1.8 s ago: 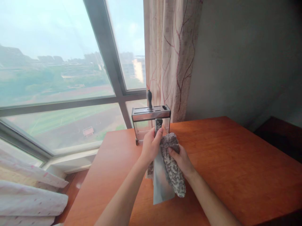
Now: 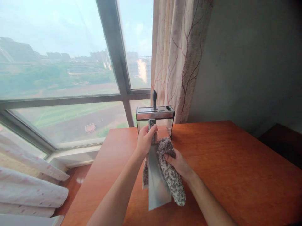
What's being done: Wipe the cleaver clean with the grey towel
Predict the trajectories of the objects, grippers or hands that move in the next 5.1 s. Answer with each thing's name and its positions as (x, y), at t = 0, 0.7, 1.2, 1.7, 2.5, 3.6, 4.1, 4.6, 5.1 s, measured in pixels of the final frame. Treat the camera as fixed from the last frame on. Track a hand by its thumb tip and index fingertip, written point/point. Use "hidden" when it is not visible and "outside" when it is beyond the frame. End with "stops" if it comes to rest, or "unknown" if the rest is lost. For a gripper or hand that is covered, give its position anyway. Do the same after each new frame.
steel cleaver with dark handle: (156, 167) (157, 162) (149, 157) (153, 162) (146, 153) (163, 174) (162, 171) (152, 160) (153, 161)
fluffy grey patterned towel: (171, 171) (173, 165) (168, 174) (170, 174) (166, 179) (176, 171) (177, 166) (175, 167) (174, 168)
left hand: (157, 126)/(156, 133) (152, 124)/(155, 130) (142, 121)/(144, 126) (149, 122)/(151, 128) (131, 118)/(135, 122) (165, 131)/(165, 140) (157, 127)/(159, 136) (142, 118)/(145, 128) (146, 119)/(148, 129)
right hand: (164, 154)/(160, 150) (173, 147)/(165, 146) (162, 158)/(158, 155) (164, 155)/(159, 154) (160, 162)/(155, 159) (172, 152)/(168, 146) (174, 150)/(171, 146) unknown

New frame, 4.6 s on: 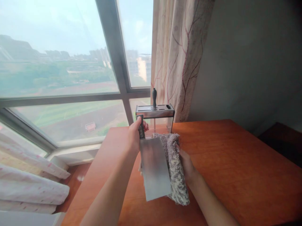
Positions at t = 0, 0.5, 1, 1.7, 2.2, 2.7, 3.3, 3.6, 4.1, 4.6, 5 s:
steel cleaver with dark handle: (152, 159) (153, 159) (146, 155) (144, 150) (150, 134) (148, 142) (153, 138) (155, 138) (152, 140) (156, 139) (153, 140)
fluffy grey patterned towel: (175, 165) (174, 166) (166, 180) (166, 177) (172, 160) (175, 155) (175, 155) (177, 153) (181, 153) stops
left hand: (142, 117)/(145, 126) (146, 118)/(148, 128) (137, 116)/(140, 125) (126, 116)/(131, 123) (124, 122)/(131, 128) (126, 135)/(124, 143) (133, 139)/(138, 141) (137, 141)/(145, 142) (133, 143)/(140, 143) (139, 143)/(145, 142) (137, 143)/(144, 143)

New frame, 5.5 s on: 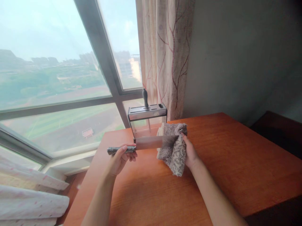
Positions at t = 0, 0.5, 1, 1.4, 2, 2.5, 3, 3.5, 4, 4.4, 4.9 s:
steel cleaver with dark handle: (144, 144) (146, 142) (145, 141) (149, 139) (158, 135) (160, 137) (159, 135) (163, 137) (163, 137) (163, 138) (167, 136)
fluffy grey patterned towel: (174, 149) (174, 152) (173, 154) (175, 152) (179, 145) (172, 146) (184, 137) (170, 148) (179, 140) (179, 141) (165, 148)
left hand: (127, 147)/(135, 146) (129, 146)/(136, 146) (127, 145)/(134, 145) (131, 144)/(137, 143) (141, 145)/(147, 143) (145, 146)/(152, 145) (142, 145)/(149, 143) (147, 148)/(154, 146) (146, 147)/(154, 144) (147, 147)/(153, 147) (153, 148)/(154, 140)
right hand: (181, 134)/(174, 133) (180, 135)/(174, 135) (177, 136)/(171, 135) (180, 137)/(174, 134) (193, 136)/(187, 131) (175, 138)/(173, 134) (190, 134)/(187, 129) (172, 144)/(169, 139) (183, 133)/(180, 130) (185, 136)/(181, 132) (169, 143)/(165, 139)

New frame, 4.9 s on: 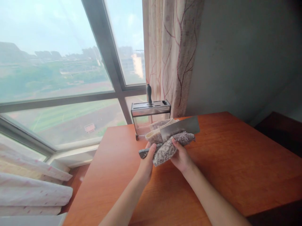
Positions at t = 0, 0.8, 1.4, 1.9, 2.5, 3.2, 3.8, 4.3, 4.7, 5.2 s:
steel cleaver with dark handle: (170, 133) (164, 134) (167, 132) (168, 132) (164, 133) (165, 132) (167, 134) (166, 136) (162, 132) (165, 132)
fluffy grey patterned towel: (168, 144) (190, 135) (173, 143) (168, 143) (171, 141) (175, 137) (169, 141) (183, 136) (184, 136) (180, 137)
left hand: (156, 145)/(157, 137) (145, 142)/(148, 146) (151, 145)/(158, 144) (155, 147)/(159, 149) (151, 144)/(155, 150) (153, 145)/(156, 156) (161, 153)/(158, 160) (155, 149)/(157, 159) (146, 144)/(151, 149) (150, 145)/(154, 150)
right hand: (172, 140)/(168, 135) (195, 130)/(192, 125) (177, 139)/(173, 134) (167, 143)/(170, 134) (175, 139)/(169, 134) (173, 140)/(175, 134) (166, 146)/(168, 138) (183, 132)/(182, 130) (193, 131)/(185, 126) (184, 132)/(179, 130)

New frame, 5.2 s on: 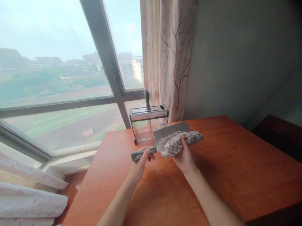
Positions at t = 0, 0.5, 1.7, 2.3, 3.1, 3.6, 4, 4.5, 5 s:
steel cleaver with dark handle: (163, 136) (157, 134) (168, 138) (171, 140) (156, 137) (156, 140) (155, 140) (157, 141) (155, 135)
fluffy grey patterned towel: (178, 141) (173, 148) (171, 147) (190, 139) (189, 134) (170, 142) (169, 140) (166, 142) (183, 136)
left hand: (149, 150)/(153, 155) (140, 146)/(146, 150) (157, 154)/(157, 154) (157, 156)/(161, 160) (137, 144)/(142, 142) (140, 144)/(144, 143) (139, 144)/(144, 143) (141, 145)/(146, 142) (138, 144)/(142, 140)
right hand: (181, 137)/(177, 134) (183, 142)/(174, 138) (173, 142)/(170, 139) (193, 133)/(189, 129) (181, 139)/(183, 135) (169, 152)/(161, 138) (169, 149)/(161, 137) (165, 153)/(156, 141) (180, 141)/(184, 132)

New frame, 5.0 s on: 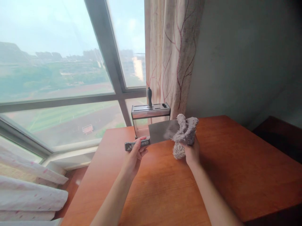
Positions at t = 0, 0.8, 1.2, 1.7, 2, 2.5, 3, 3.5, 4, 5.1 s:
steel cleaver with dark handle: (157, 133) (164, 134) (167, 134) (169, 137) (160, 135) (147, 139) (146, 139) (142, 141) (143, 155) (154, 179)
fluffy grey patterned towel: (185, 135) (176, 146) (168, 146) (186, 139) (184, 142) (179, 150) (177, 148) (175, 146) (177, 161) (165, 164)
left hand: (140, 141)/(144, 138) (147, 145)/(150, 142) (159, 151)/(158, 147) (156, 151)/(158, 146) (141, 143)/(146, 140) (128, 138)/(133, 140) (126, 138)/(132, 141) (125, 137)/(129, 141) (121, 137)/(125, 144) (141, 142)/(146, 154)
right hand: (181, 139)/(186, 130) (183, 141)/(178, 138) (170, 142)/(164, 139) (189, 133)/(185, 130) (184, 134)/(184, 130) (177, 142)/(175, 139) (176, 140)/(175, 138) (173, 144)/(172, 139) (175, 153)/(170, 148) (157, 164)/(153, 153)

